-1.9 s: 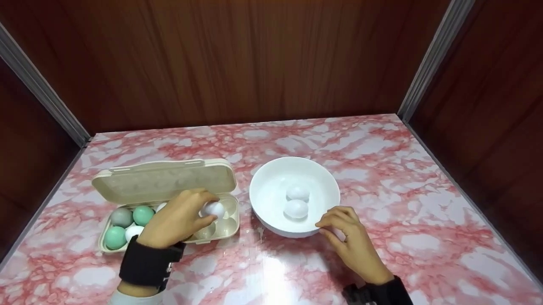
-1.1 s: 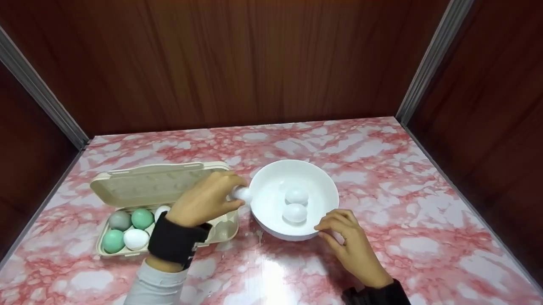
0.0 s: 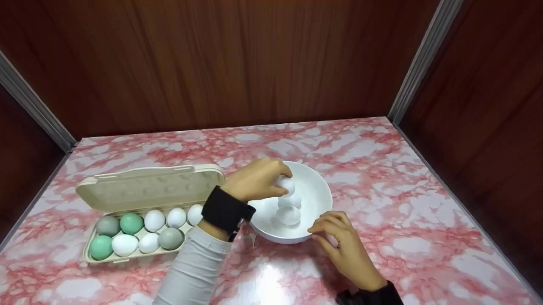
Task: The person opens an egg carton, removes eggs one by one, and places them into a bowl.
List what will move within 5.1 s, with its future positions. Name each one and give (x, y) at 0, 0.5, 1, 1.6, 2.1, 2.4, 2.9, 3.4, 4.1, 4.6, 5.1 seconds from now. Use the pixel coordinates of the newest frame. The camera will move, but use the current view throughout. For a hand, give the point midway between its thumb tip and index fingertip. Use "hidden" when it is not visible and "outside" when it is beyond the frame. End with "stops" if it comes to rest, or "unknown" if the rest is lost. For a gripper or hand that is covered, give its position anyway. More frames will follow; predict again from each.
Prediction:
white egg: (286, 186) (304, 193) (308, 201) (305, 206) (303, 208) (296, 208) stops
left hand: (293, 185) (311, 191) (314, 200) (312, 204) (308, 205) (306, 202) (303, 191) (302, 181) (252, 180) (224, 195) (210, 202)

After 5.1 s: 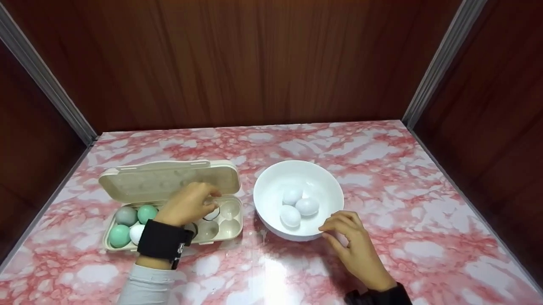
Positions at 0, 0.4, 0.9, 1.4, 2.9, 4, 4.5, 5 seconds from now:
white egg: (211, 212) (211, 210) (212, 209) (214, 209) (219, 201) (264, 185) (288, 186) (304, 191)
left hand: (223, 197) (219, 202) (218, 206) (216, 207) (225, 200) (272, 184) (294, 184) (311, 188)

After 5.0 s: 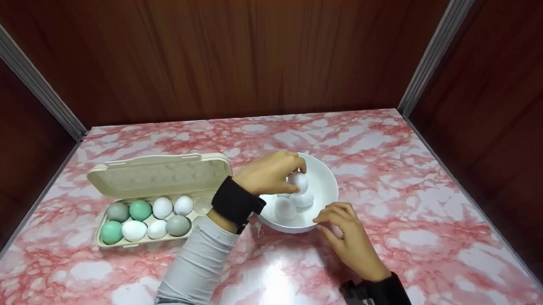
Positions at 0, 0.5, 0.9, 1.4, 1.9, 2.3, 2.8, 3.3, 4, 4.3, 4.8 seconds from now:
white egg: (298, 183) (313, 195) (315, 201) (311, 207) (309, 209) (306, 208) stops
left hand: (304, 180) (319, 192) (318, 198) (315, 205) (313, 206) (312, 200) (315, 193) (286, 190) (217, 194) (192, 204) (188, 218)

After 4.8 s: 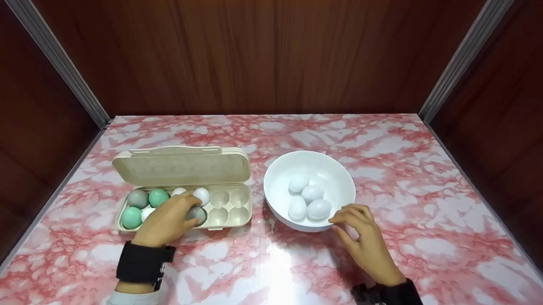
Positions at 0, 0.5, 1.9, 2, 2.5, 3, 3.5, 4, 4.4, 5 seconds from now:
grey egg: (197, 215) (198, 215) (218, 193) (220, 191) (234, 186) (256, 178) (289, 178) (317, 183) (331, 186) (337, 190)
left hand: (205, 209) (203, 215) (223, 193) (225, 191) (238, 187) (260, 180) (294, 177) (320, 181) (332, 184) (340, 189)

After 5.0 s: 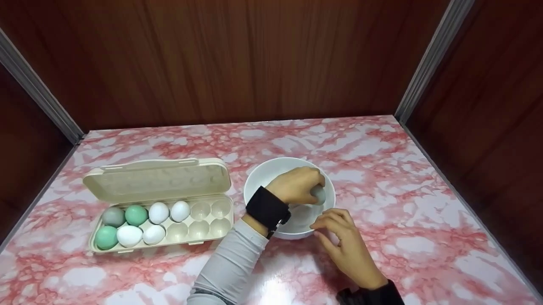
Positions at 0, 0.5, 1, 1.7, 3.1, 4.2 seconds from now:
grey egg: (316, 195) (314, 202) (311, 205) stops
left hand: (320, 194) (315, 200) (317, 201) (306, 185) (196, 199) (190, 209)

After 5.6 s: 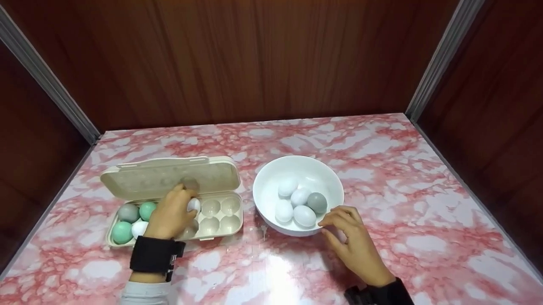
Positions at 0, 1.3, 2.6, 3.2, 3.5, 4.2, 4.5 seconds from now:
white egg: (193, 206) (225, 194) (278, 173) (313, 173) (319, 177) (321, 182) (320, 184)
left hand: (199, 204) (233, 191) (288, 170) (320, 172) (325, 177) (325, 183) (323, 184)

